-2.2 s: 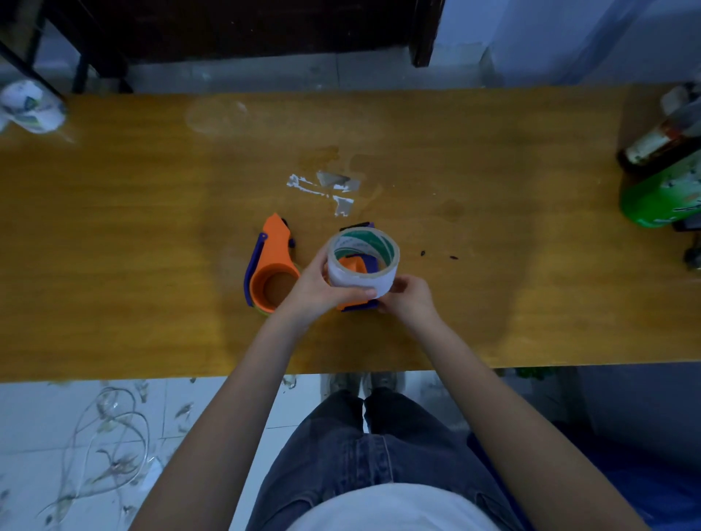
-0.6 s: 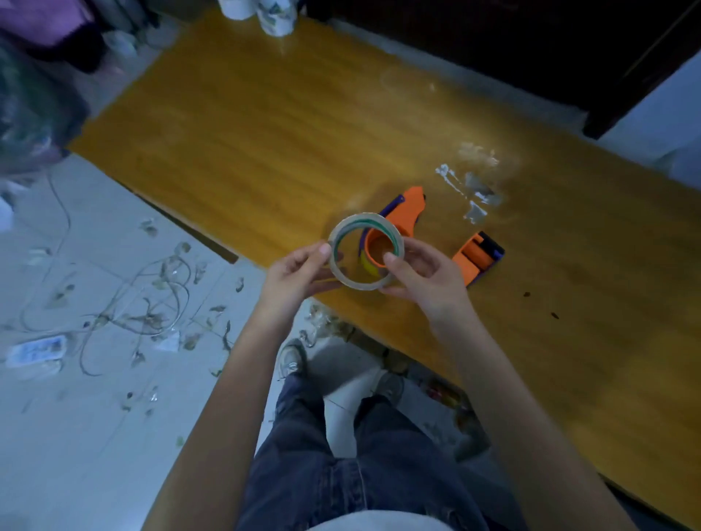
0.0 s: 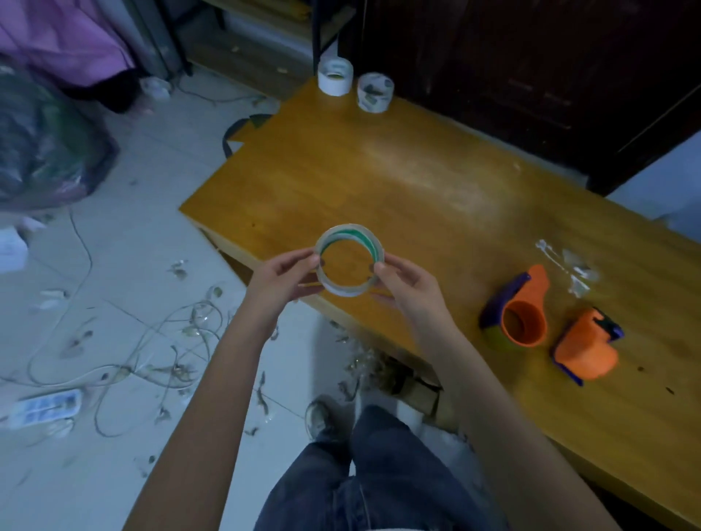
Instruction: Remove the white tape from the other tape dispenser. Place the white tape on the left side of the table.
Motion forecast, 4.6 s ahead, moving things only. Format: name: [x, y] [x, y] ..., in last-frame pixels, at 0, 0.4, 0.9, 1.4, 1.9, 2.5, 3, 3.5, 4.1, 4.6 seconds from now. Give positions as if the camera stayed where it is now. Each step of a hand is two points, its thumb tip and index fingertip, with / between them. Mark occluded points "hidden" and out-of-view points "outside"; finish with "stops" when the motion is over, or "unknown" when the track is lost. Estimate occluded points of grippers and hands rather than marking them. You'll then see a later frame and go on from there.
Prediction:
white tape roll with green core: [348, 259] [328, 205] [334, 141] [338, 130] [340, 131] [338, 127] [364, 108] [370, 96] stops
white tape roll with printed logos: [375, 93] [375, 93] [375, 93] [375, 93] [375, 93] [374, 94] [417, 82] [388, 110] [405, 186] [464, 308]
left hand: [318, 257]/[320, 251] [298, 188]/[301, 189] [313, 119]/[310, 122] [320, 109]/[319, 111] [323, 105]/[326, 109] [322, 147]/[327, 130] [350, 133]/[354, 103] [365, 71]/[369, 72] [390, 166]/[397, 162] [448, 286]/[456, 277]
right hand: [375, 263]/[375, 253] [346, 202]/[350, 200] [349, 129]/[352, 136] [351, 119]/[353, 123] [351, 121]/[351, 128] [373, 99]/[374, 102] [403, 91]/[405, 92] [376, 129]/[373, 122] [408, 200]/[410, 207] [462, 332]/[469, 334]

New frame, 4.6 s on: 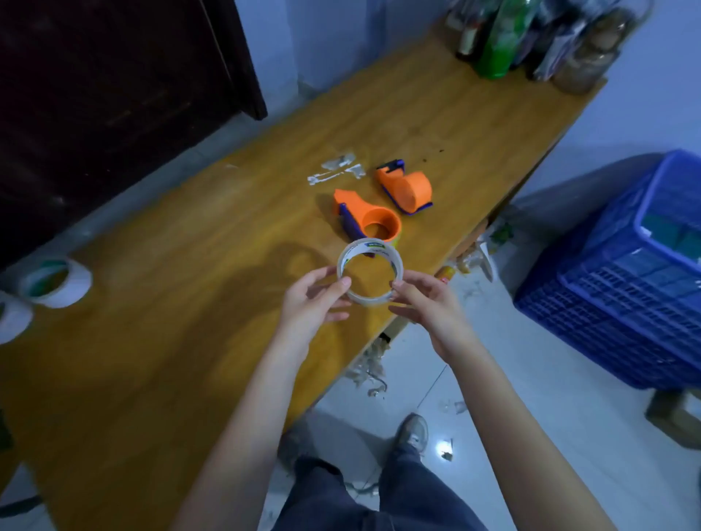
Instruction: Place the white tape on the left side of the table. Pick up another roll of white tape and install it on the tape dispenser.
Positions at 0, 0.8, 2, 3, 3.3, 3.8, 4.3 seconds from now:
white tape roll with printed logos: [369, 272] [450, 191] [437, 137] [431, 170] [434, 174] [430, 184] [431, 184]
orange and blue tape dispenser: [405, 187] [405, 187] [398, 193] [399, 201] [402, 200] [406, 195] [406, 191]
left hand: [348, 279]/[339, 268] [440, 193]/[423, 190] [426, 166]/[398, 174] [418, 189]/[412, 201] [407, 187]/[416, 196] [419, 183]/[416, 193] [423, 179]/[411, 185]
right hand: [393, 282]/[392, 275] [476, 190]/[469, 192] [459, 126]/[450, 135] [448, 157]/[441, 167] [446, 163]/[446, 167] [442, 162]/[439, 172] [442, 158]/[445, 157]

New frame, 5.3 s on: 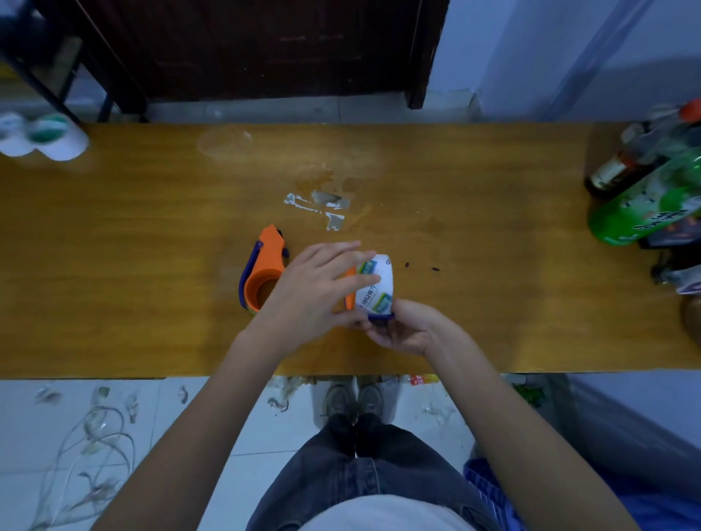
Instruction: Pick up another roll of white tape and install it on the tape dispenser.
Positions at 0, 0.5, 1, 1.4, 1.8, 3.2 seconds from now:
white tape roll with printed logos: [373, 286] [374, 288] [372, 284] [373, 299] [363, 307] [375, 315]
orange and blue tape dispenser: [359, 292] [365, 300] [370, 307] [359, 294] [359, 289] [357, 278]
left hand: [362, 317]/[373, 280] [373, 313]/[375, 302] [376, 287]/[371, 288] [372, 281]/[373, 284] [335, 259]/[348, 258] [299, 175]/[302, 174]
right hand: [361, 302]/[356, 312] [364, 310]/[360, 319] [361, 301]/[357, 311] [350, 309]/[353, 311] [347, 305]/[350, 296] [357, 315]/[349, 275]

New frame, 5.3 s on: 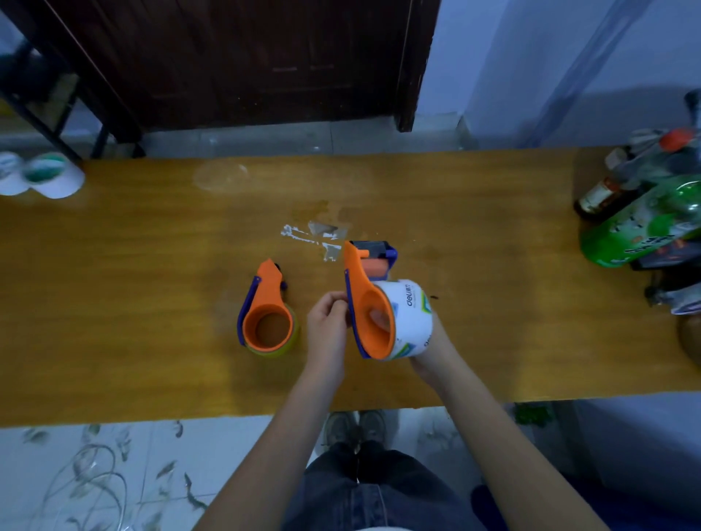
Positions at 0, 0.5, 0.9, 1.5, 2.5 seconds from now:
white tape roll with printed logos: [402, 319] [373, 313] [355, 335] [346, 326] [339, 325]
orange and blue tape dispenser: [371, 299] [354, 297] [353, 307] [343, 300] [334, 301]
left hand: [341, 306]/[355, 302] [346, 313]/[336, 304] [334, 311]/[328, 290] [330, 310]/[319, 307] [320, 324]/[303, 327]
right hand: [374, 290]/[385, 302] [385, 308]/[371, 304] [364, 334]/[367, 322] [366, 318]/[363, 315] [352, 313]/[354, 310]

